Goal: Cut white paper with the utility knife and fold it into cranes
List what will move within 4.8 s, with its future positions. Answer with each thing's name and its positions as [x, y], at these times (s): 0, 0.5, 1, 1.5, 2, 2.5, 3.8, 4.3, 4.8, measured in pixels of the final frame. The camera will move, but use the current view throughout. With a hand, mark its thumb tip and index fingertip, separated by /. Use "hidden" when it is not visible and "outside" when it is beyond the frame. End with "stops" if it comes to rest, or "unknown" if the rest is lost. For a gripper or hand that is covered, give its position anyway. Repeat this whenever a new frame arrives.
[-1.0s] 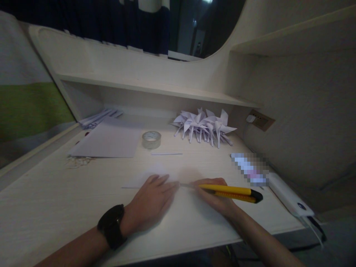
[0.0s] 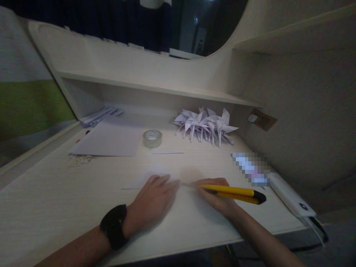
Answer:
yellow utility knife: [231, 192] [230, 189] [232, 182] [233, 178] [231, 183] hidden hidden [231, 197] [231, 196]
folded white paper triangle: [152, 177] [152, 177] [155, 175] [168, 172] [166, 180] [169, 180] stops
left hand: [175, 197]/[182, 188] [175, 197]/[184, 188] [175, 196]/[182, 186] [171, 184]/[174, 175] [172, 193]/[178, 186] [171, 195]/[180, 187] [172, 193]/[180, 192] [173, 201]/[181, 200] [172, 201]/[181, 199]
right hand: [198, 188]/[195, 188] [200, 185]/[195, 185] [203, 177]/[200, 175] [206, 172]/[206, 169] [200, 180]/[199, 177] unknown

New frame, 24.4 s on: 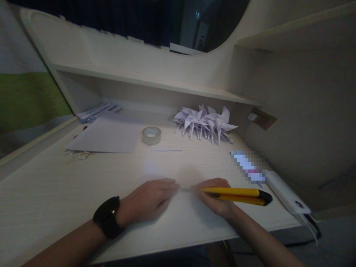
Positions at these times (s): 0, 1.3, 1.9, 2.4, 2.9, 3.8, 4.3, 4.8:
folded white paper triangle: [154, 177] [152, 177] [151, 177] [150, 177] [149, 178] [147, 180] stops
left hand: [171, 199]/[184, 193] [167, 203]/[181, 191] [172, 203]/[183, 196] [174, 202]/[186, 196] [174, 204]/[186, 196] [173, 206]/[184, 199] stops

